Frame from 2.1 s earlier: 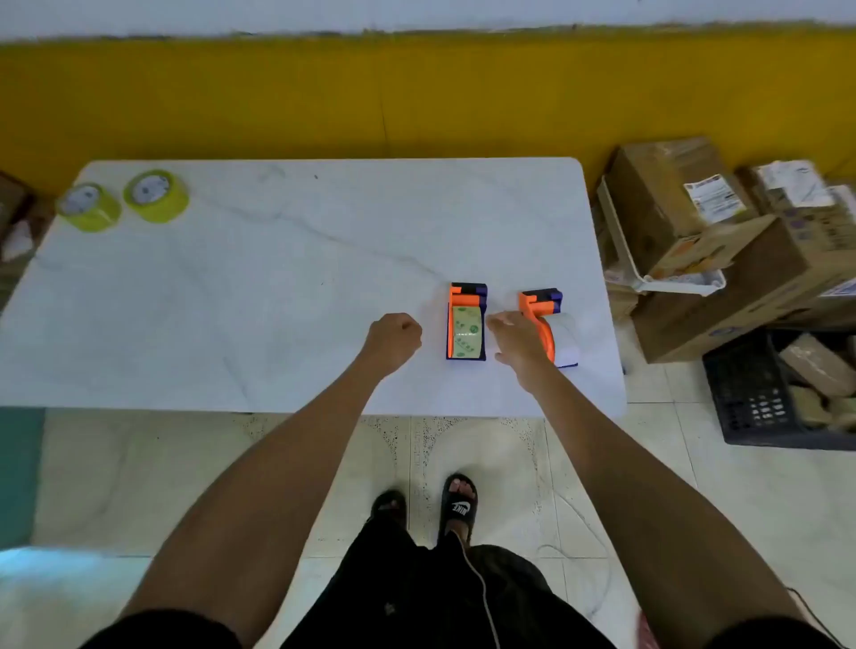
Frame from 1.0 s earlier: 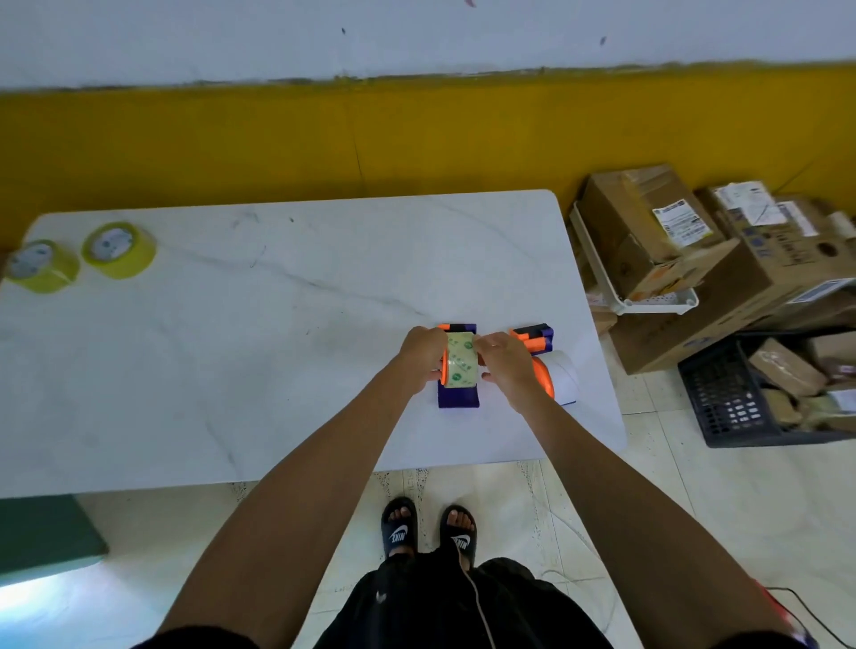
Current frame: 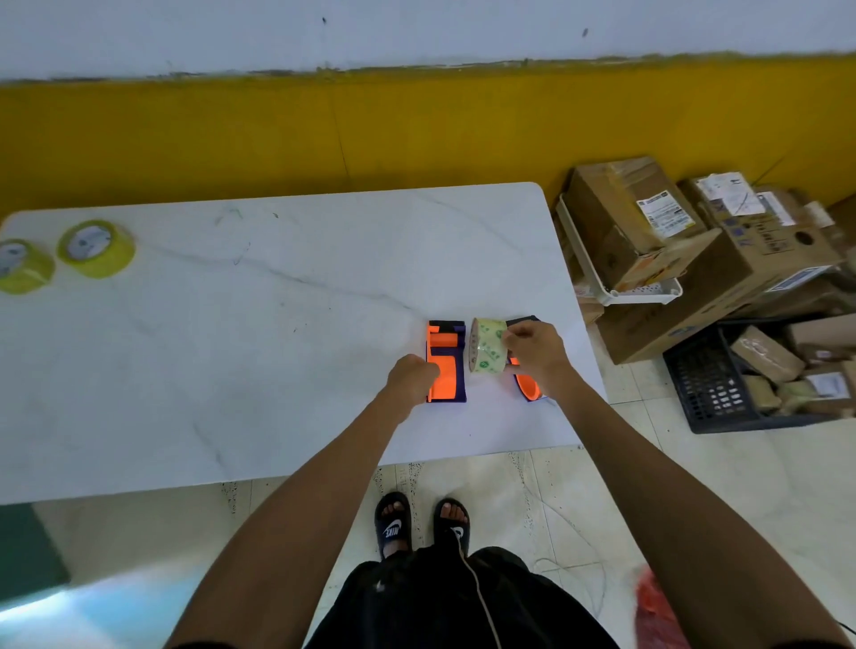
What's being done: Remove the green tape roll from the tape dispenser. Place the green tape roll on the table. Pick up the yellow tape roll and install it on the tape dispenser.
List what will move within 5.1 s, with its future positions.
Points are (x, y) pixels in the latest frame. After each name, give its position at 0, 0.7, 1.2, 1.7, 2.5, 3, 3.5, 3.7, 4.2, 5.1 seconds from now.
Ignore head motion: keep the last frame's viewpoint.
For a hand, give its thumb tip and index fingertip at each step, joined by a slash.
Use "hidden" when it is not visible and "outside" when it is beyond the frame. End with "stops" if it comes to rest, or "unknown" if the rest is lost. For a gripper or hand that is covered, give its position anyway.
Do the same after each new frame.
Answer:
green patterned tape roll: (488, 345) (442, 310) (301, 337) (128, 360) (102, 280) (139, 247) (142, 226) (153, 234) (168, 247) (168, 247)
yellow tape roll: (96, 249) (96, 249) (96, 249) (96, 249) (96, 249) (96, 249) (96, 249) (96, 249) (96, 249) (99, 211)
left hand: (429, 374)/(430, 375) (413, 304)/(422, 315) (280, 338)/(289, 350) (88, 368)/(111, 369) (71, 278)/(90, 281) (122, 243)/(126, 238) (149, 235)/(145, 244) (160, 243)/(166, 250) (146, 230)/(149, 224) (69, 208)/(77, 210)
right hand: (503, 335)/(498, 339) (455, 297)/(455, 305) (312, 314)/(312, 325) (129, 338)/(130, 349) (100, 261)/(108, 268) (142, 232)/(146, 239) (172, 206)/(174, 230) (185, 204)/(188, 227) (200, 212)/(202, 234) (150, 199)/(156, 209)

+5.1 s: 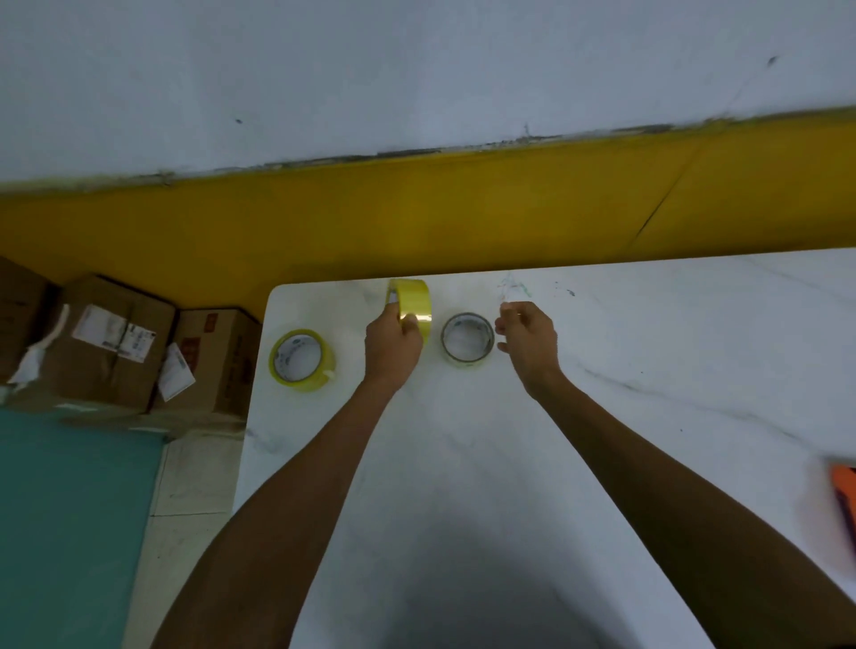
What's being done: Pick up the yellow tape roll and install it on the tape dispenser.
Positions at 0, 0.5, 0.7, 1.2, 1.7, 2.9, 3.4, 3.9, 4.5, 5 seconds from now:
yellow tape roll: (411, 306) (510, 299) (582, 332) outside outside outside outside outside outside outside
orange and blue tape dispenser: (845, 498) (845, 498) (845, 498) (845, 498) (845, 498) (845, 498) (845, 498) outside outside outside
left hand: (408, 317)/(403, 312) (506, 298)/(510, 305) (579, 328)/(582, 338) outside outside outside outside outside outside outside
right hand: (505, 306)/(497, 314) (516, 286)/(516, 322) (596, 318)/(588, 359) outside outside outside outside outside outside outside

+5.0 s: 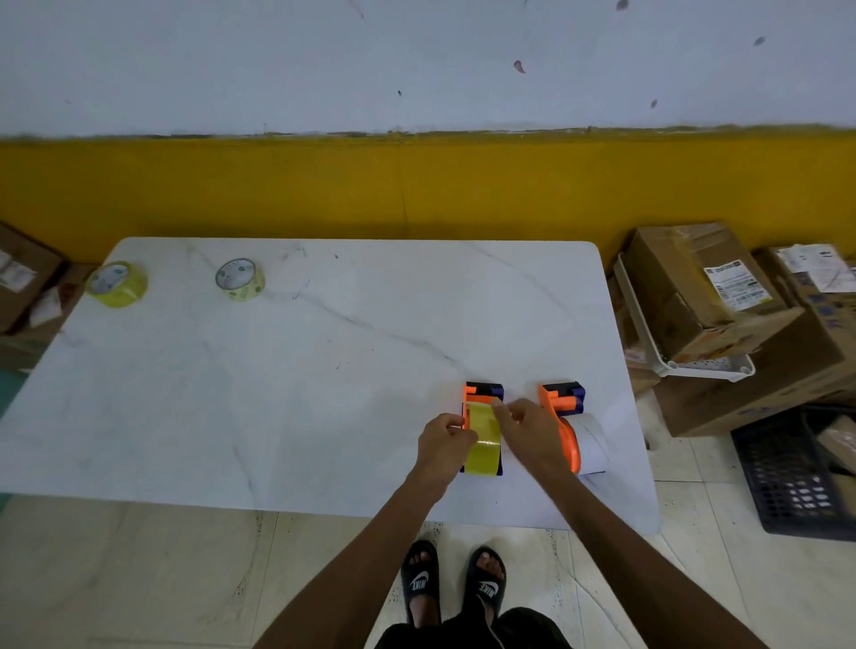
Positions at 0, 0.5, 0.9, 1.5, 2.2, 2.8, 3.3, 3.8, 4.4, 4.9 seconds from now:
yellow tape roll: (483, 439) (483, 446) (484, 437) (482, 437) (479, 434) (467, 426) (462, 444) (460, 451) (445, 439) (453, 410)
orange and blue tape dispenser: (480, 422) (475, 428) (476, 421) (476, 420) (477, 417) (468, 410) (466, 422) (467, 427) (459, 408) (467, 384)
left hand: (472, 435)/(470, 424) (469, 433)/(470, 427) (472, 430)/(472, 428) (483, 403)/(459, 434) (502, 411)/(462, 429) (485, 429)/(457, 418) (488, 442)/(446, 438) (474, 464)/(446, 445) (463, 464)/(442, 439) (475, 428)/(450, 418)
right hand: (495, 401)/(500, 428) (465, 407)/(471, 399) (476, 394)/(481, 401) (475, 391)/(479, 398) (484, 392)/(493, 399) (472, 376)/(482, 382) (487, 358)/(492, 365) (499, 342)/(503, 346) (483, 388)/(474, 386) (481, 383)/(465, 386)

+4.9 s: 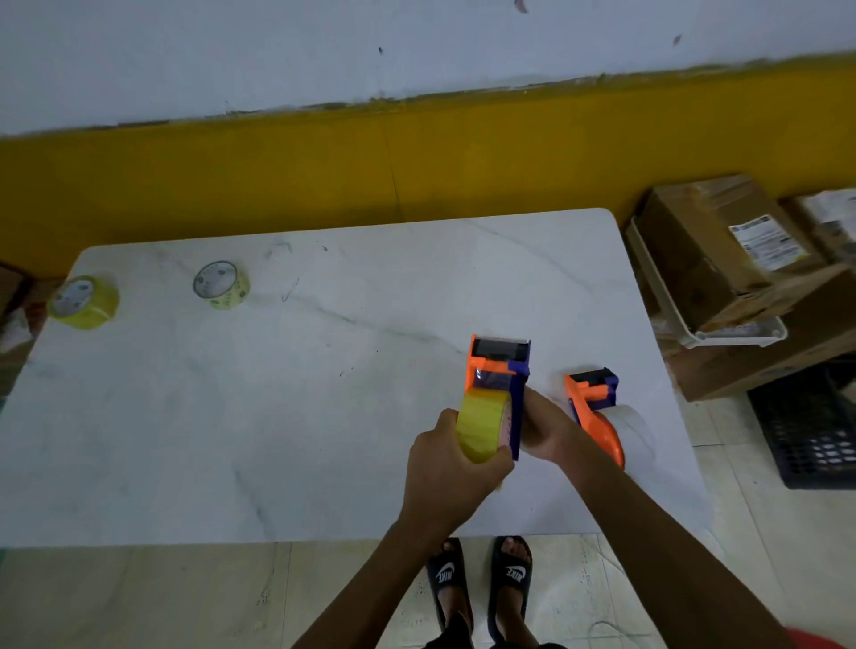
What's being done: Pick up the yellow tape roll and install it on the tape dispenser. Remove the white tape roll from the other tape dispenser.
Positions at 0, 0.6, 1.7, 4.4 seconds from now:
yellow tape roll: (483, 424) (478, 422) (481, 450) (481, 450)
white tape roll: (630, 435) (630, 435) (630, 435) (640, 418)
orange and blue tape dispenser: (495, 392) (483, 400) (482, 417) (482, 417)
orange and blue tape dispenser: (595, 415) (595, 415) (595, 415) (618, 424)
left hand: (511, 445)/(480, 434) (506, 416)/(473, 428) (509, 375)/(462, 372) (606, 400)/(600, 399)
right hand: (504, 383)/(488, 389) (511, 407)/(481, 414) (526, 404)/(530, 425) (652, 423)/(648, 421)

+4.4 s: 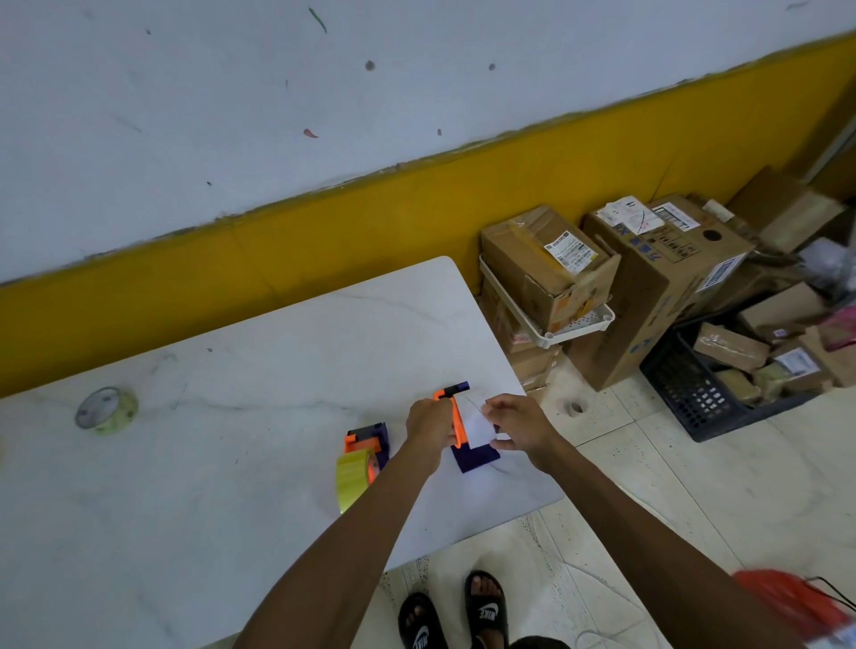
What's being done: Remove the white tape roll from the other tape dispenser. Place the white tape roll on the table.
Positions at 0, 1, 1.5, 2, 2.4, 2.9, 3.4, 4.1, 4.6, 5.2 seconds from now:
white tape roll: (476, 418) (460, 375) (237, 471) outside outside outside outside outside (17, 444) (20, 448)
left hand: (449, 411)/(449, 412) (403, 397)/(411, 406) (213, 479)/(226, 472) outside outside outside outside outside (9, 455)/(24, 454) outside
right hand: (482, 419)/(483, 418) (474, 369)/(470, 369) (233, 452)/(232, 460) outside outside outside outside outside (24, 455)/(30, 454) (15, 457)/(17, 459)

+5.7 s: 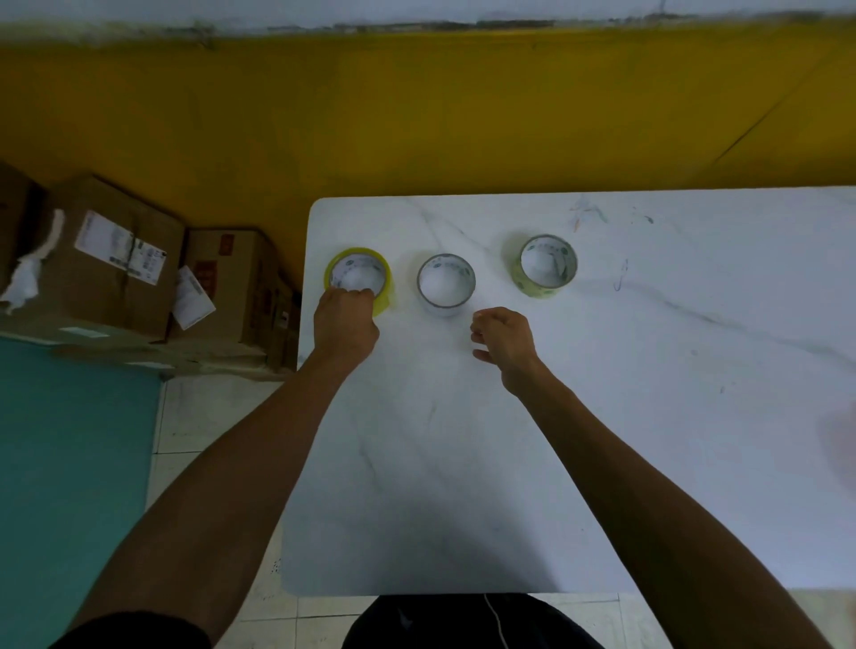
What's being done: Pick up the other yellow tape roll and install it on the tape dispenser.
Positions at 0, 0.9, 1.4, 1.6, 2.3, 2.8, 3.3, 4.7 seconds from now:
yellow tape roll: (358, 278) (743, 307) outside outside outside outside outside outside
left hand: (356, 323)/(362, 316) (821, 302)/(784, 292) outside outside outside outside outside outside
right hand: (481, 318)/(472, 319) (844, 307)/(768, 339) outside outside outside outside outside outside

